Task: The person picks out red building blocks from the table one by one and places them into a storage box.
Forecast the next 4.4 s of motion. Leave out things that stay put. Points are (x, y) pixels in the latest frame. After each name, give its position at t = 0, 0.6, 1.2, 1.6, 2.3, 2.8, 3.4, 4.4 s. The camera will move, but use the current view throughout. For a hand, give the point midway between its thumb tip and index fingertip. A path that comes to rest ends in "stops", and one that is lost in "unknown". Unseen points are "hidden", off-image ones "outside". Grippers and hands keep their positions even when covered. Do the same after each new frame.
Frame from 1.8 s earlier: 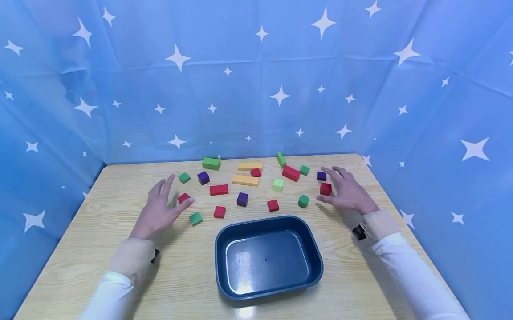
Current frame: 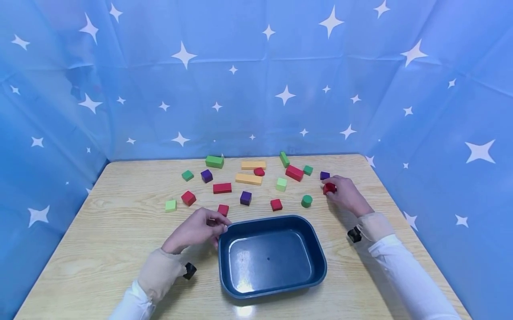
red cube block: (329, 188) (327, 184) (315, 176) (294, 178) (257, 208) (243, 234) (242, 249) (241, 251)
right hand: (331, 187) (329, 183) (316, 178) (296, 181) (260, 213) (245, 239) (244, 254) (245, 265)

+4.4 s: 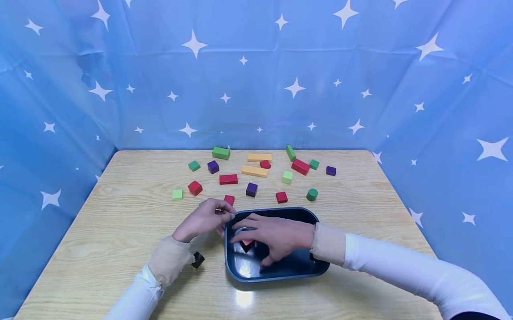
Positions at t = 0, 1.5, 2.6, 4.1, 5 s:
red square block: (281, 197) (281, 197) (281, 197) (271, 201) (251, 254)
right hand: (251, 255) (279, 189) (285, 203) (274, 207) (254, 261)

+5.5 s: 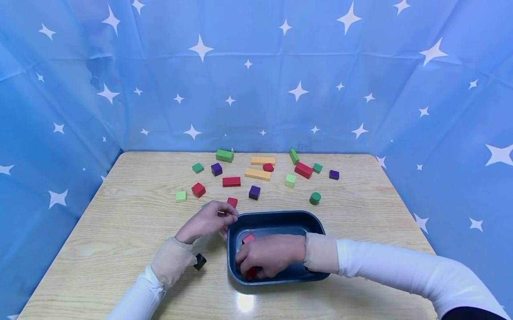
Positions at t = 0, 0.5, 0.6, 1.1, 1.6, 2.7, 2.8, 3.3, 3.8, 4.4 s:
right hand: (255, 280) (255, 280) (255, 280) (257, 281) (257, 270) (287, 189) (290, 186) (299, 174) stops

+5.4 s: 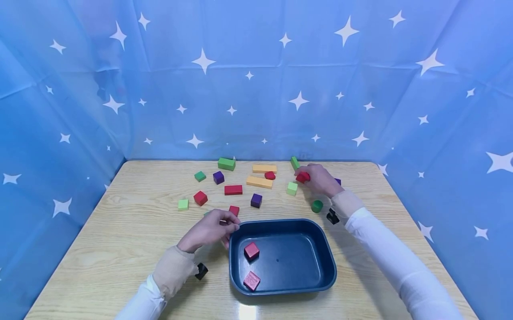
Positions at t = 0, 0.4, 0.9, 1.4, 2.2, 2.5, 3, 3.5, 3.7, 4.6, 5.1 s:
thick red rectangular block: (303, 177) (302, 179) (290, 190) (277, 210) (272, 243) stops
right hand: (305, 179) (304, 181) (292, 193) (279, 215) (274, 248) (273, 251) (275, 254) (272, 256) (272, 257) (272, 226) (278, 197)

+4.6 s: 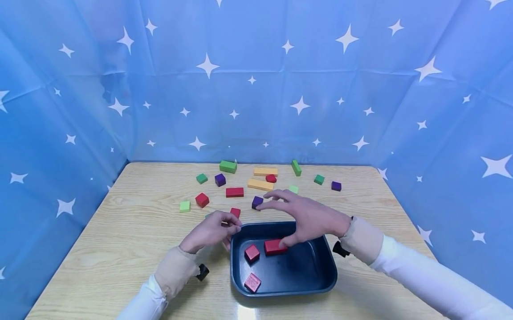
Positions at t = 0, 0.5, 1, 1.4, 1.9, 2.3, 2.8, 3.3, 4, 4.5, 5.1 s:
small red block: (271, 179) (271, 179) (271, 179) (271, 179) (271, 179) (269, 178) (269, 177) (270, 178) (274, 173) (273, 183) (269, 200)
right hand: (274, 227) (279, 199) (281, 186) (279, 182) (277, 178) (275, 179) (274, 180) (274, 180) (278, 176) (276, 188) (272, 206)

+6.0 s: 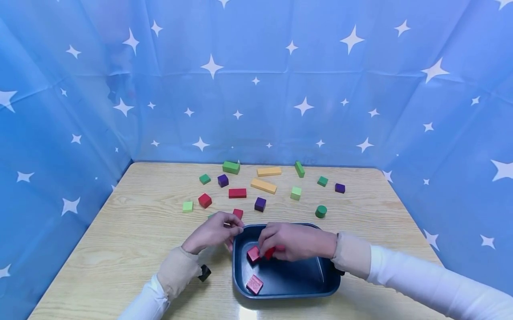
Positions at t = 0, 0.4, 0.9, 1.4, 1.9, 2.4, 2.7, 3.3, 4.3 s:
small red block: (269, 253) (272, 270) (273, 277) stops
right hand: (273, 258) (276, 277) (278, 283) (280, 286) (279, 279) (291, 238) (309, 218) (322, 228) (324, 228)

